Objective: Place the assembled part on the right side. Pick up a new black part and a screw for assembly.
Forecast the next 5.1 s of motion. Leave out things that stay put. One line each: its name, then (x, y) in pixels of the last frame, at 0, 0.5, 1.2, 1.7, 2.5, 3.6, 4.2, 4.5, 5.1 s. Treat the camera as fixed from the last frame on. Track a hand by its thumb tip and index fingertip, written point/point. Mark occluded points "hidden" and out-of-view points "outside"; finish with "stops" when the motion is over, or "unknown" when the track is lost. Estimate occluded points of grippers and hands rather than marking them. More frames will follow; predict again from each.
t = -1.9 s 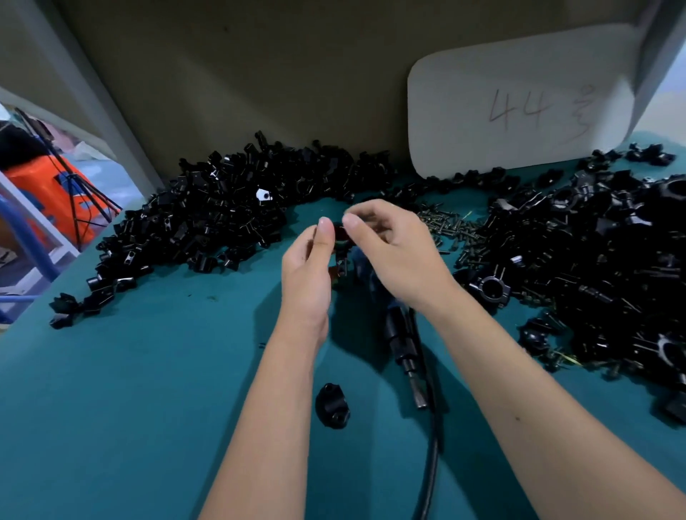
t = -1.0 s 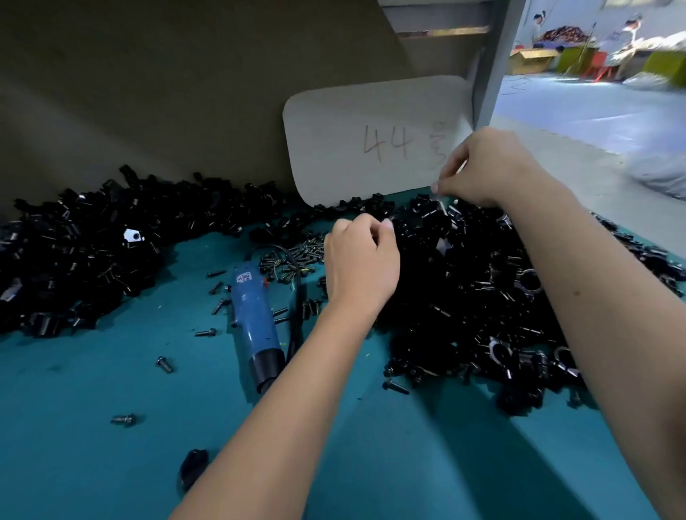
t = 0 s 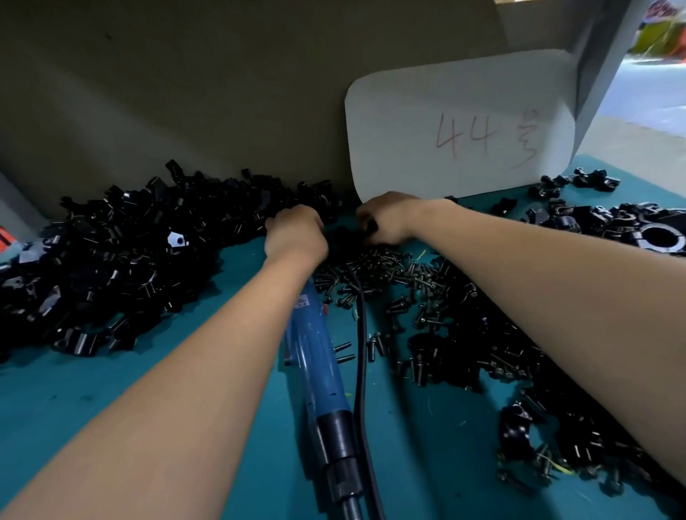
black clamp half: hidden (263, 217) (264, 334) (275, 323) (250, 340) (244, 348) (255, 354) (257, 353) (258, 348)
black clamp half: (368, 224) (354, 248) (318, 310) (319, 303) (269, 331) (263, 331) (274, 337) stops
left hand: (308, 241)/(320, 231) (269, 228)/(272, 212) (285, 349)/(263, 319) (269, 331)/(272, 307) (252, 350)/(248, 327) (246, 339)/(250, 329) (260, 333)/(258, 336) (260, 335)/(259, 337) (264, 329)/(256, 334)
right hand: (366, 241)/(364, 228) (334, 164)/(343, 191) (318, 327)/(295, 300) (331, 287)/(302, 276) (271, 310)/(262, 320) (268, 349)/(273, 320) (427, 319)/(414, 315) (413, 313)/(403, 314) (362, 319)/(392, 311)

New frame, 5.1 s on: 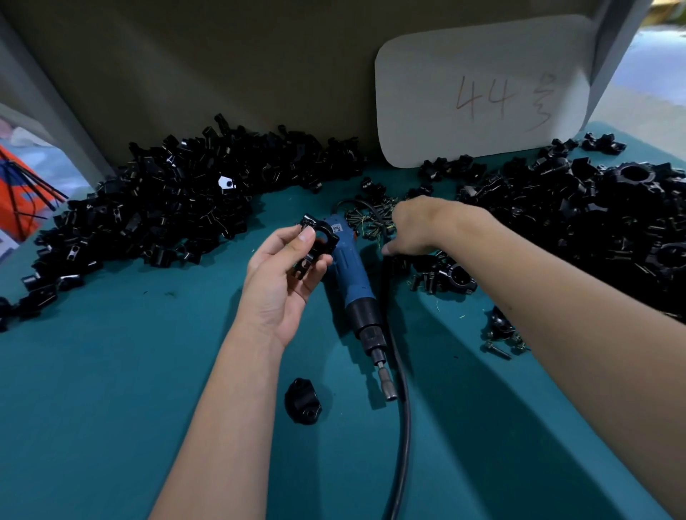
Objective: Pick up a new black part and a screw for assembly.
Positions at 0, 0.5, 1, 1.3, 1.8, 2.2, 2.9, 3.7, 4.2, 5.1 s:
black clamp half: (311, 247) (308, 245) (307, 244) (307, 247) (311, 248) (300, 250) (304, 244) (296, 240) (304, 242) (300, 236)
black clamp half: (325, 236) (322, 233) (315, 233) (315, 235) (319, 236) (311, 236) (315, 234) (308, 229) (318, 231) (307, 226)
small metal screw: hidden hidden (335, 221) (332, 234) (326, 233) (297, 227) (297, 226) (289, 219) (297, 221) (297, 220)
small metal screw: hidden hidden hidden hidden hidden hidden (330, 225) (312, 217) (328, 225) hidden
left hand: (314, 234)/(311, 234) (310, 234)/(306, 234) (321, 244)/(312, 231) (323, 247)/(313, 230) (323, 252)/(317, 237) (303, 237)/(299, 236) (317, 243)/(312, 233) (308, 239)/(311, 229) (315, 241)/(316, 231) (317, 241)/(307, 229)
right hand: (385, 246)/(410, 238) (403, 242)/(407, 243) (346, 231)/(346, 224) (351, 238)/(341, 235) (334, 233)/(329, 231) (364, 234)/(346, 235) (331, 210)/(333, 217) (317, 219)/(316, 222) (322, 208)/(325, 217) (312, 213)/(352, 240)

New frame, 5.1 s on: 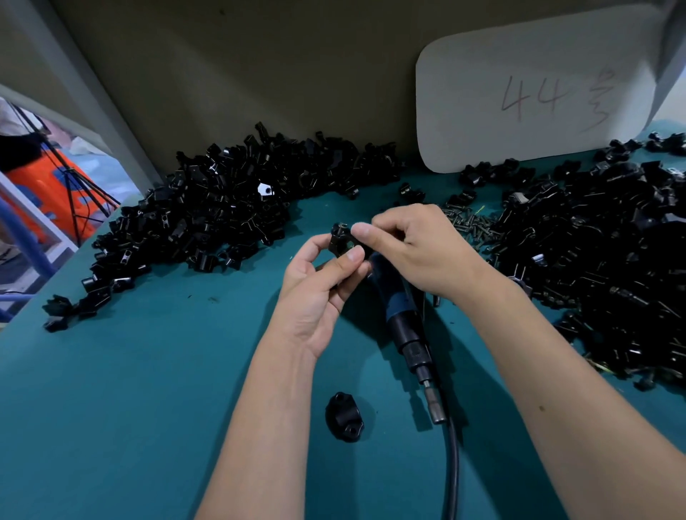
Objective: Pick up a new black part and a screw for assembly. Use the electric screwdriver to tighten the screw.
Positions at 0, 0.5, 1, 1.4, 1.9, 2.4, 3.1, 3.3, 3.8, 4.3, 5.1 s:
black clamp half: (343, 246) (344, 247) (353, 248) (353, 254) (351, 262) (349, 252) (356, 256) (356, 245) (341, 267) (325, 273) (333, 282)
black clamp half: (350, 236) (352, 238) (366, 241) (367, 245) (361, 249) (357, 241) (362, 245) (363, 237) (346, 258) (330, 258) (343, 270)
blue electric screwdriver: (401, 311) (401, 311) (401, 311) (401, 311) (401, 311) (401, 311) (401, 311) (401, 311) (401, 311) (401, 311) (456, 199)
left hand: (361, 252)/(349, 238) (362, 255)/(349, 240) (368, 254)/(355, 241) (359, 247)/(359, 240) (359, 253)/(353, 252) (372, 254)/(356, 244) (369, 259)/(360, 252) (366, 248)/(353, 241) (338, 222)/(352, 245) (316, 232)/(334, 260) (346, 256)/(336, 281)
right hand: (356, 222)/(396, 251) (362, 227)/(383, 249) (366, 206)/(402, 249) (367, 208)/(387, 241) (360, 232)/(362, 236) (361, 214)/(394, 257) (368, 230)/(387, 256) (361, 202)/(390, 253) (340, 230)/(387, 265) (359, 279)/(404, 245) (455, 151)/(450, 168)

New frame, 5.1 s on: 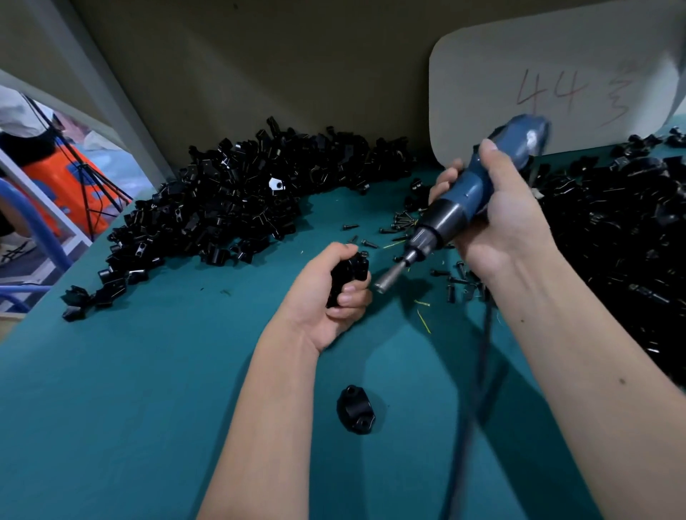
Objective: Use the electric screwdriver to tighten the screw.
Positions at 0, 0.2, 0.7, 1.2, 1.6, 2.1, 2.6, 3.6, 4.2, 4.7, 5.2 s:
black clamp half: (345, 277) (345, 263) (348, 261) (360, 271) (367, 279) (368, 279) (372, 280) (355, 267) (370, 270) (366, 271) (362, 272)
black clamp half: (355, 265) (349, 257) (354, 253) (367, 268) (375, 281) (375, 281) (378, 282) (361, 258) (376, 261) (371, 264) (365, 264)
blue electric screwdriver: (472, 193) (513, 178) (540, 168) (544, 167) (540, 170) (538, 168) (538, 162) (552, 174) (544, 179) (538, 174) (519, 177)
left hand: (357, 251)/(348, 275) (366, 258)/(344, 267) (384, 247)/(352, 265) (368, 257)/(350, 269) (380, 267)/(356, 273) (380, 267)/(356, 273) (380, 268)/(359, 273) (379, 262)/(381, 260) (408, 266)/(374, 282) (412, 270)/(394, 254) (384, 267)/(377, 263)
right hand: (470, 144)/(465, 162) (493, 123)/(500, 148) (528, 120)/(537, 142) (538, 109)/(538, 128) (515, 136)/(529, 148) (512, 137)/(528, 152) (512, 132)/(529, 151) (560, 116)/(558, 150) (537, 135)/(547, 160) (530, 133)/(541, 155) (519, 130)/(515, 152)

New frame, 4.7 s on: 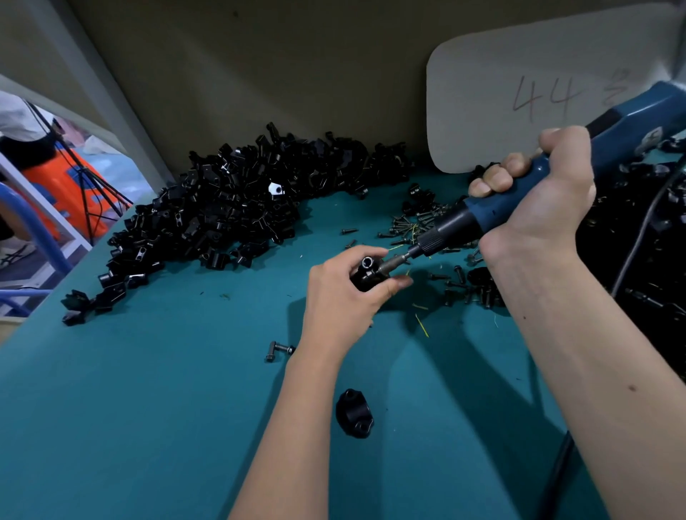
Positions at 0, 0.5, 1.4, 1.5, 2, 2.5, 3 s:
black clamp half: (364, 276) (360, 276) (362, 275) (363, 276) (310, 263) (323, 275) (444, 224)
black clamp half: (370, 268) (364, 269) (363, 268) (364, 268) (316, 258) (326, 259) (450, 210)
blue electric screwdriver: (533, 180) (515, 183) (515, 185) (514, 178) (471, 206) (397, 298) (436, 308)
left hand: (410, 274)/(392, 259) (382, 271)/(375, 267) (368, 275)/(349, 264) (368, 277)/(349, 263) (314, 230)/(313, 262) (313, 241)/(322, 268) (418, 180)/(431, 211)
right hand: (525, 140)/(535, 162) (514, 137)/(510, 158) (512, 145)/(502, 161) (508, 141)/(507, 156) (444, 154)/(455, 175) (363, 268)/(390, 264) (455, 191)/(457, 199)

